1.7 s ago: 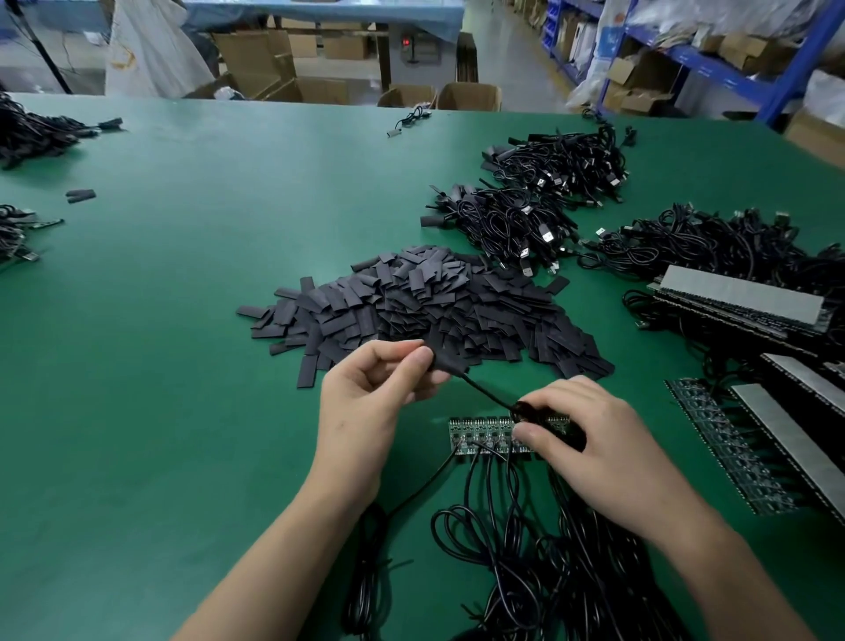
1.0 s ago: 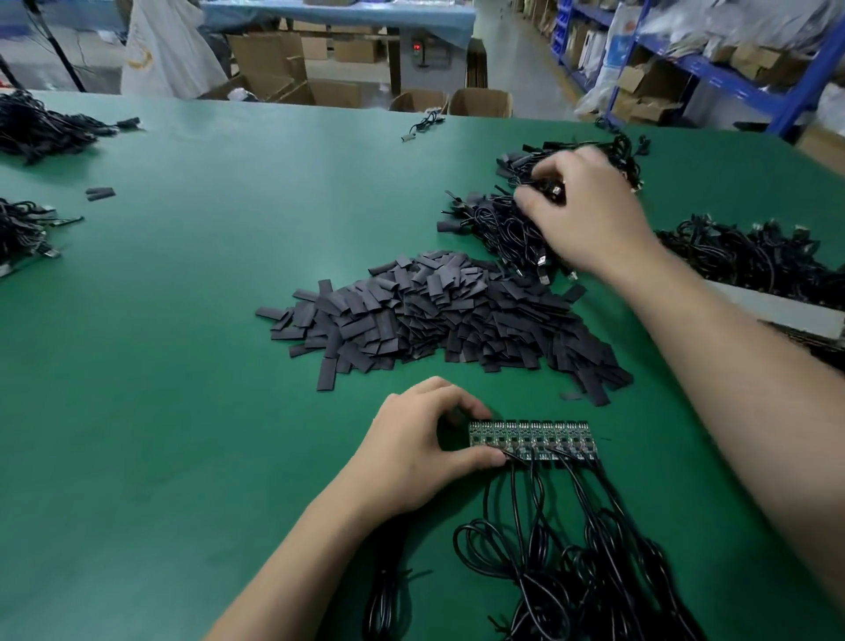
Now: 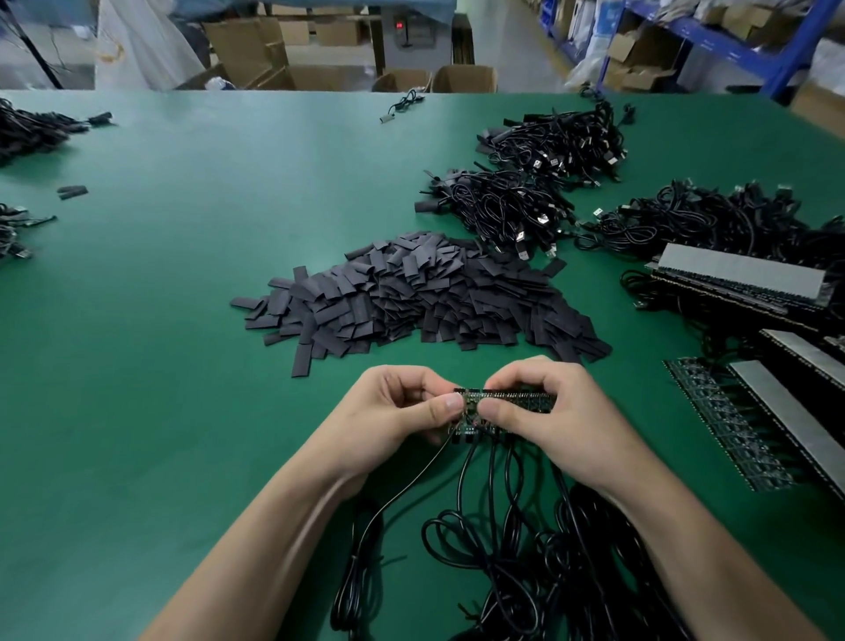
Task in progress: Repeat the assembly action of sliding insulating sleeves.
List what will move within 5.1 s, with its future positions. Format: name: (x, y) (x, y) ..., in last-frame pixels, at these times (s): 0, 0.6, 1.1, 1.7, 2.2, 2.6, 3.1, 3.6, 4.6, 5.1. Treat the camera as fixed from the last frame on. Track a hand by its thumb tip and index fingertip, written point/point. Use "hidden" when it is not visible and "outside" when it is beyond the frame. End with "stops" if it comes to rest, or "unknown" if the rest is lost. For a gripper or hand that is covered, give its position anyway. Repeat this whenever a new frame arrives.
circuit board strip with black cables: (502, 407) (500, 435) (510, 432) stops
black USB cable with small board: (360, 552) (376, 537) (639, 365) (521, 365) (550, 354) (528, 390) (509, 392) (503, 400) (500, 407) (499, 406)
black insulating sleeve: hidden hidden hidden (420, 255) (491, 357) (478, 404) (457, 395) (461, 401) (471, 407) (472, 407)
left hand: (464, 405)/(464, 414) (459, 381)/(464, 375) (429, 265)/(436, 251) (434, 269)/(420, 245) (518, 382)/(506, 351) (509, 430)/(494, 398) (481, 406)/(466, 387) (484, 414)/(466, 393) (479, 414)/(477, 386) (479, 412)/(478, 388)
right hand: (476, 402)/(484, 392) (471, 413)/(466, 399) (635, 264)/(607, 314) (511, 355)/(504, 390) (537, 357)/(508, 367) (509, 401)/(502, 421) (520, 383)/(515, 428) (514, 392)/(514, 439) (500, 408)/(501, 424) (501, 405)/(498, 421)

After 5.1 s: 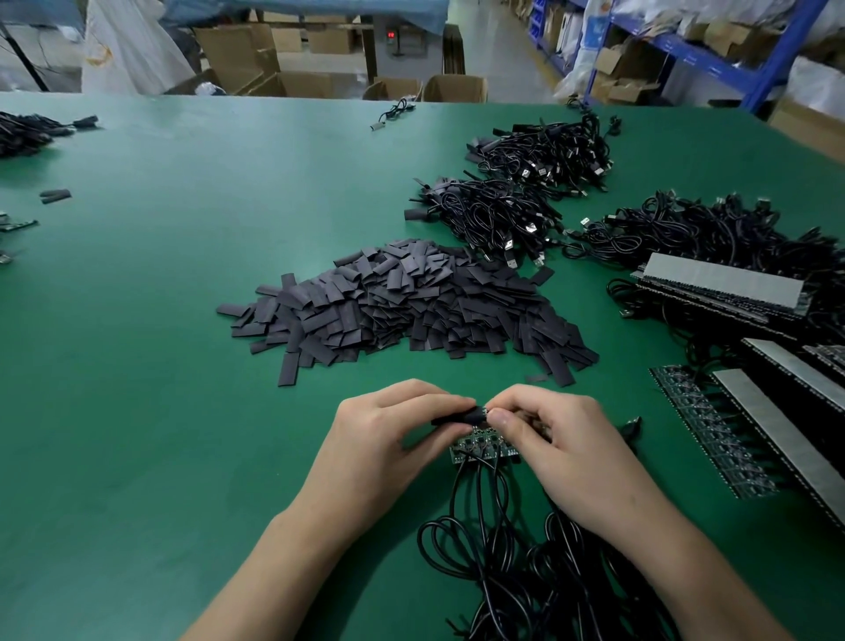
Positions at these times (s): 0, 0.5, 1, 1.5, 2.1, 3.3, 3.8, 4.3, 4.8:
circuit board strip with black cables: (491, 445) (491, 445) (491, 445) (491, 445) (491, 445) (491, 445) (486, 430) (505, 443) (518, 442)
black USB cable with small board: (486, 415) (485, 415) (483, 412) (483, 412) (489, 405) (566, 358) (534, 119) hidden hidden
black insulating sleeve: (459, 416) (459, 418) (457, 415) (458, 413) (463, 388) hidden hidden hidden hidden
left hand: (466, 421)/(466, 397) (466, 424)/(467, 399) (463, 421)/(466, 398) (470, 421)/(468, 396) (447, 397)/(442, 367) (465, 411)/(445, 376) (482, 455)/(460, 417) (470, 454)/(474, 451) (455, 464)/(454, 492)
right hand: (489, 414)/(485, 430) (489, 415)/(483, 427) (491, 410)/(482, 425) (488, 408)/(482, 421) (491, 407)/(487, 428) (543, 345)/(540, 354) (508, 123)/(513, 115) (488, 421)/(484, 402) (489, 427)/(496, 426)

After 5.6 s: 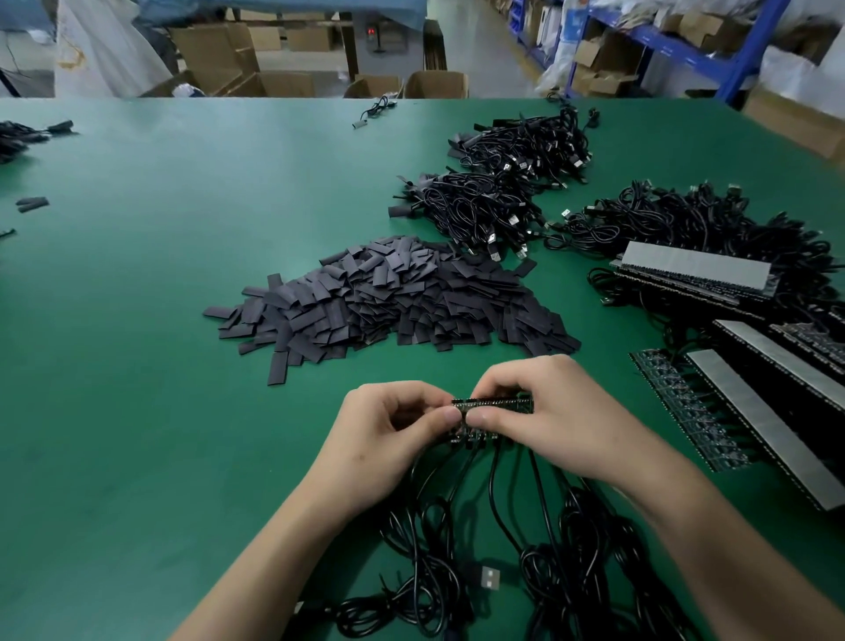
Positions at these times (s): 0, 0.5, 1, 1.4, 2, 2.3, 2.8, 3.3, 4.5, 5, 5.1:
circuit board strip with black cables: (488, 418) (492, 421) (498, 422) (495, 438) stops
black USB cable with small board: (420, 535) (422, 542) (416, 531) (423, 520) (524, 403) (679, 380) (472, 372) (479, 367) (493, 373) (474, 405) (471, 408)
black insulating sleeve: hidden hidden hidden hidden hidden hidden hidden (374, 272) (443, 389) (440, 398) (440, 403)
left hand: (462, 413)/(462, 423) (456, 412)/(459, 421) (446, 400)/(455, 406) (456, 390)/(461, 385) (451, 381)/(480, 387) (421, 353)/(428, 344) (380, 268)/(372, 246) (379, 284)/(375, 263) (452, 401)/(455, 377) (446, 407)/(450, 385) (448, 410)/(451, 389)
right hand: (461, 417)/(471, 414) (463, 416)/(469, 419) (462, 416)/(466, 420) (458, 407)/(438, 417) (606, 265)/(564, 259) (777, 121)/(708, 191) (472, 372)/(479, 413) (480, 374)/(482, 408) (497, 377)/(485, 402) (477, 402)/(497, 445) (475, 406)/(496, 448)

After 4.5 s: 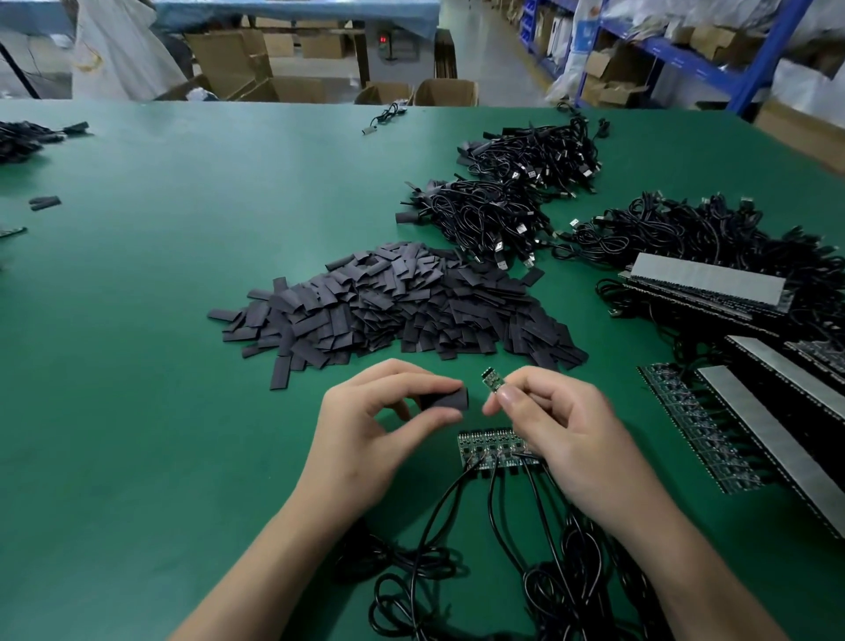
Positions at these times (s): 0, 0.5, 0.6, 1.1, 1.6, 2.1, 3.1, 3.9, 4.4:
black USB cable with small board: (498, 385) (477, 417) (475, 420) (477, 437) (486, 421) (484, 425) (487, 409) (516, 392) (543, 163)
black insulating sleeve: (446, 399) (443, 409) (443, 413) (447, 434) (439, 417) (450, 426) (459, 391) (433, 363) hidden
left hand: (455, 412)/(458, 387) (449, 418)/(453, 395) (450, 421)/(454, 399) (458, 441)/(465, 417) (447, 422)/(450, 400) (458, 429)/(461, 406) (437, 396)/(438, 377) (419, 375)/(413, 362) (471, 441)/(470, 428)
right hand: (501, 389)/(488, 414) (481, 413)/(500, 458) (478, 417)/(499, 461) (473, 434)/(490, 470) (494, 422)/(495, 436) (478, 429)/(477, 433) (484, 412)/(473, 425) (509, 402)/(505, 413) (521, 153)/(522, 162)

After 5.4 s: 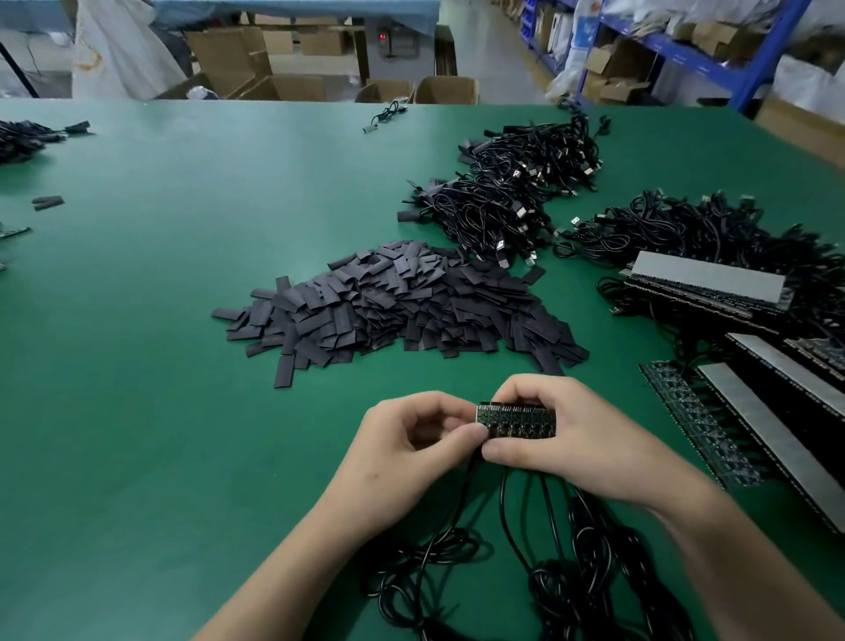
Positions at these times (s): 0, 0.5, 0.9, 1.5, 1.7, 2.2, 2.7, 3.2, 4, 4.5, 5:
circuit board strip with black cables: (516, 422) (509, 429) (503, 431) (506, 432) (515, 430) (503, 454) stops
black USB cable with small board: (442, 545) (443, 561) (439, 564) (437, 565) (431, 555) (438, 469) (671, 407) (509, 378) (491, 399) (488, 406) (488, 422)
black insulating sleeve: hidden hidden hidden hidden hidden hidden hidden (434, 271) (449, 396) (448, 401) (457, 417)
left hand: (482, 431)/(485, 423) (471, 432)/(474, 441) (472, 429)/(476, 438) (471, 430)/(475, 437) (469, 427)/(475, 428) (468, 391)/(472, 385) (431, 269)/(431, 254) (443, 275)/(443, 265) (456, 411)/(459, 380) (458, 409)/(464, 388) (463, 416)/(470, 400)
right hand: (479, 453)/(490, 429) (476, 435)/(478, 427) (475, 432)/(471, 430) (472, 433)/(475, 436) (475, 431)/(478, 433) (466, 409)/(447, 397) (602, 277)/(576, 322) (502, 377)/(498, 403) (501, 396)/(501, 405) (496, 401)/(502, 410) (496, 415)/(501, 418)

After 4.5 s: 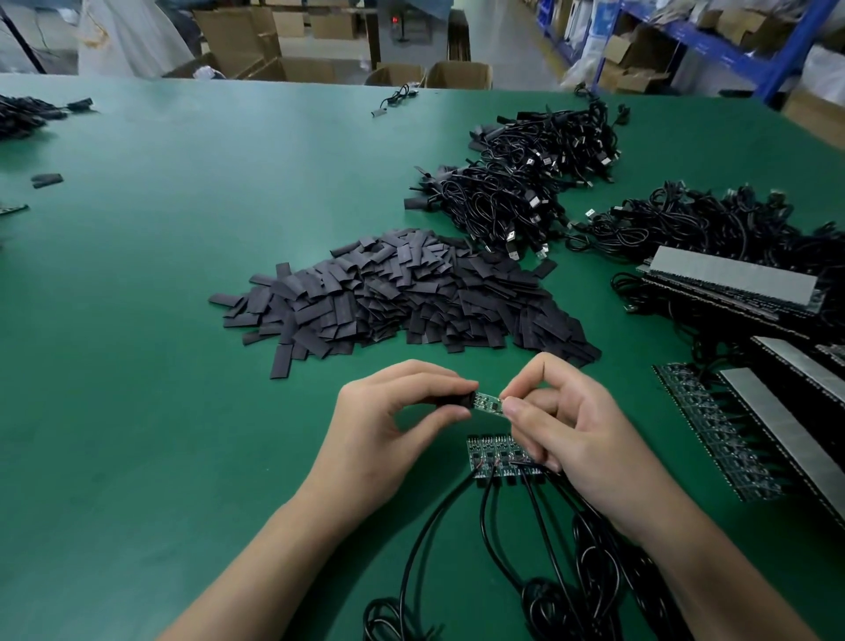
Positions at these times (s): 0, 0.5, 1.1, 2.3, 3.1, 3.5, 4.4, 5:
black USB cable with small board: (494, 406) (493, 422) (495, 420) (494, 416) (502, 407) (501, 412) (536, 388) (534, 119)
black insulating sleeve: (452, 399) (460, 416) (456, 411) (462, 420) (478, 388) (481, 390) (486, 336) hidden
left hand: (461, 408)/(468, 385) (467, 415)/(475, 399) (469, 421)/(472, 390) (473, 417)/(475, 398) (451, 385)/(450, 367) (457, 380)/(458, 364) (451, 380)/(435, 337) (490, 456)/(478, 422)
right hand: (502, 401)/(508, 411) (502, 416)/(507, 419) (502, 417)/(509, 422) (495, 421)/(498, 445) (495, 408)/(495, 438) (489, 413)/(489, 435) (529, 386)/(524, 393) (514, 104)/(521, 103)

